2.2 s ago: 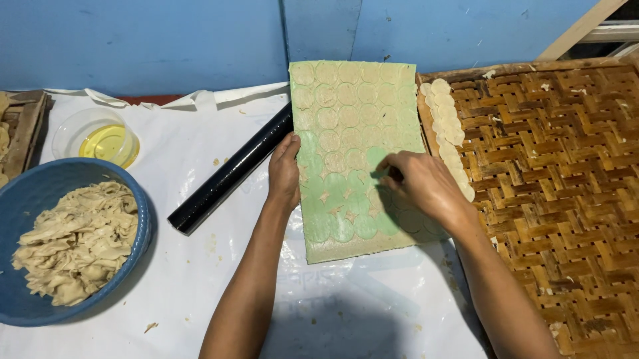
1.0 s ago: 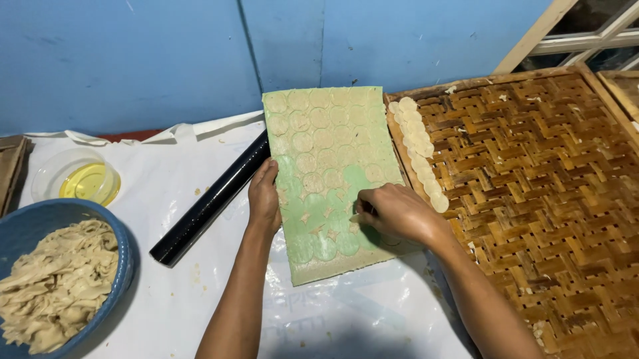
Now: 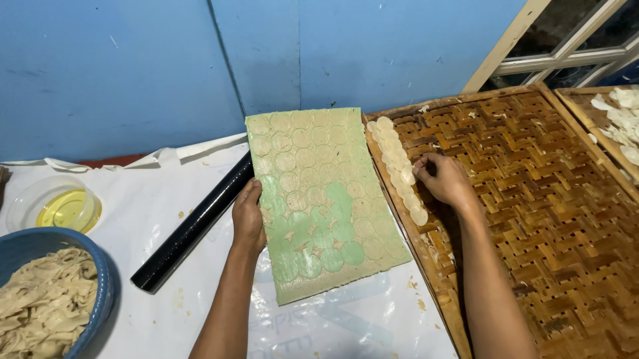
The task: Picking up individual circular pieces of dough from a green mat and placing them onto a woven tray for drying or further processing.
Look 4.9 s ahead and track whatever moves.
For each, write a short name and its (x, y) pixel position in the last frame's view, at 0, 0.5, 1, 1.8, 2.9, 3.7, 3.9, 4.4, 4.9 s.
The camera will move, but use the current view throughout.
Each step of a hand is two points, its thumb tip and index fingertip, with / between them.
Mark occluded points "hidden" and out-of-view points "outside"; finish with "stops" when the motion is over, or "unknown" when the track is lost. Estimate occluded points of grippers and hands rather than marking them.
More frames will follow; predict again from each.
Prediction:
round dough piece: (356, 189) (356, 189) (356, 189) (356, 189) (358, 190) (402, 167) (430, 183) (420, 183) (418, 178)
right hand: (420, 173)/(419, 170) (413, 174)/(412, 170) (417, 176)/(416, 172) (402, 169)/(400, 161) (360, 191)/(362, 188) (412, 170)/(411, 163) (443, 186)/(442, 181) (422, 185)/(422, 181) (426, 182)/(424, 179)

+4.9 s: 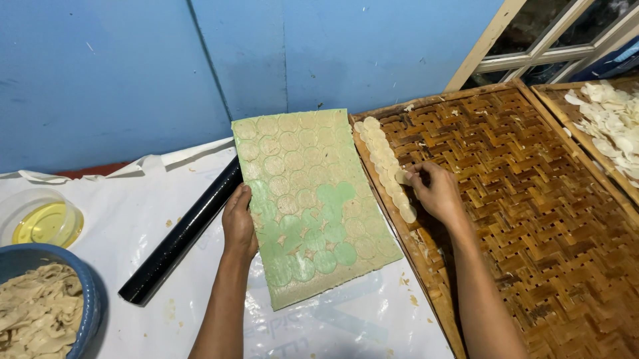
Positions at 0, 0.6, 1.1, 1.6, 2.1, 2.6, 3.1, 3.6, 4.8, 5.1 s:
round dough piece: (354, 228) (354, 228) (354, 228) (354, 228) (354, 228) (354, 228) (353, 224) (358, 223) (406, 192) (403, 197)
right hand: (410, 180)/(408, 177) (409, 184)/(405, 175) (407, 181)/(405, 175) (375, 207)/(370, 203) (364, 228)/(360, 227) (359, 233)/(358, 225) (360, 229)/(358, 226) (369, 223)/(366, 221) (414, 196)/(411, 189) (410, 206)/(407, 199)

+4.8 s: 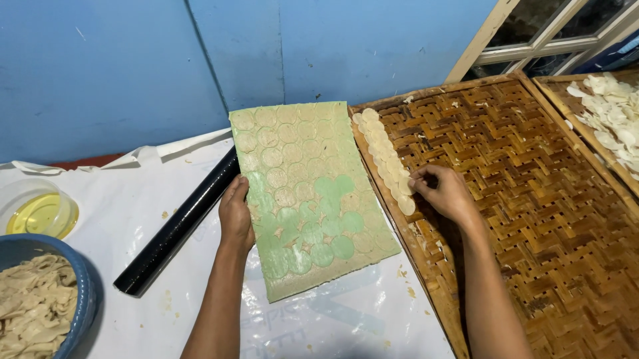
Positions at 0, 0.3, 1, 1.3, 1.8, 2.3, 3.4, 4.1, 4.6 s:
round dough piece: (350, 202) (350, 202) (350, 202) (350, 202) (350, 202) (351, 202) (414, 205) (417, 200) (417, 201)
right hand: (415, 189)/(412, 183) (411, 199)/(407, 192) (414, 189)/(411, 183) (417, 186)/(413, 183) (356, 208)/(348, 196) (355, 207)/(354, 198) (423, 207)/(419, 204) (421, 205)/(423, 200) (396, 209)/(392, 201)

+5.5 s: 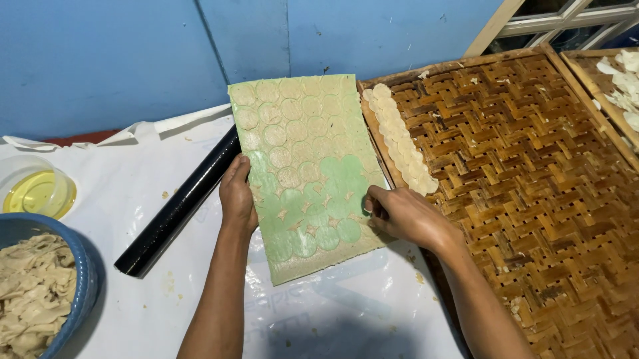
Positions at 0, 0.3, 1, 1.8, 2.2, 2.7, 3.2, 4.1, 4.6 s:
round dough piece: (370, 221) (368, 226) (401, 110) (393, 93) (383, 91) (394, 96) stops
left hand: (244, 159)/(249, 148) (245, 162)/(248, 152) (247, 164)/(251, 155) (246, 163)/(253, 154) (245, 164)/(252, 155) (246, 164)/(253, 156) (242, 162)/(248, 153) (231, 161)/(239, 149) (233, 159)/(239, 148)
right hand: (377, 223)/(371, 206) (380, 227)/(378, 226) (397, 118)/(396, 113) (398, 93)/(401, 89) (386, 93)/(387, 88) (400, 98)/(401, 94) (386, 111)/(394, 101) (364, 163)/(366, 166) (375, 152)/(376, 152)

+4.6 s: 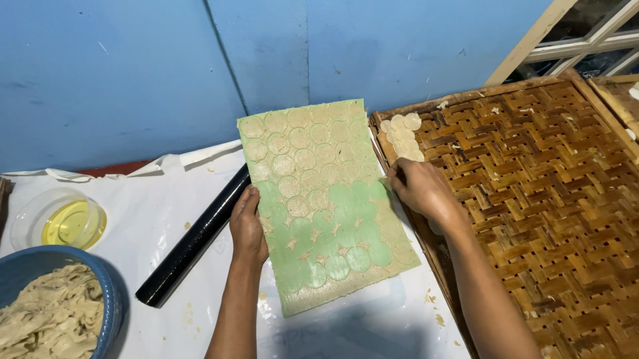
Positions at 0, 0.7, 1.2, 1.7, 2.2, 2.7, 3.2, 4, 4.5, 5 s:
round dough piece: (385, 183) (426, 133) (424, 130) (417, 133) stops
round dough piece: (385, 209) (385, 209) (385, 209) (385, 209) (385, 209) (385, 209) (385, 207) (429, 139) (431, 143) (423, 141)
right hand: (394, 181)/(395, 180) (428, 139)/(427, 134) (427, 133)/(428, 128) (427, 133)/(429, 129) (415, 151)/(419, 150) (398, 209)/(386, 199) (393, 210)/(394, 206) (432, 140)/(430, 138) (429, 143)/(431, 138) (420, 149)/(421, 143)

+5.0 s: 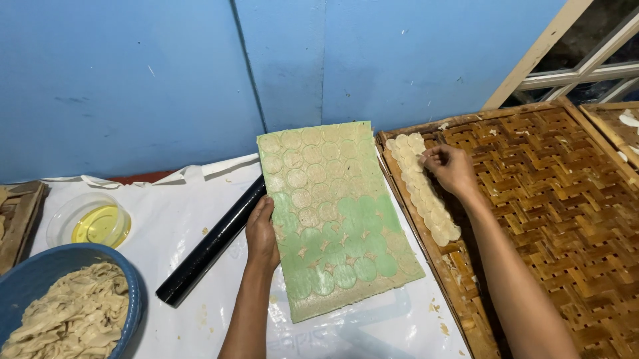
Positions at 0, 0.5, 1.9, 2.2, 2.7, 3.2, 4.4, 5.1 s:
green mat with dough sheet: (333, 218) (334, 218) (327, 210) (325, 212) (324, 212) (324, 211) (325, 213) (316, 205)
round dough piece: (396, 243) (396, 243) (396, 243) (396, 243) (386, 239) (399, 233) (426, 172) (426, 170)
left hand: (267, 202)/(272, 193) (268, 202)/(274, 191) (261, 200)/(266, 189) (259, 202)/(265, 191) (259, 199)/(265, 189) (260, 199)/(265, 188) (262, 200)/(266, 190) (253, 198)/(260, 188)
right hand: (422, 168)/(423, 163) (433, 160)/(434, 159) (402, 215)/(406, 215) (395, 235)/(392, 230) (396, 239)/(396, 235) (407, 235)/(406, 230) (436, 172)/(435, 169) (404, 257)/(398, 248)

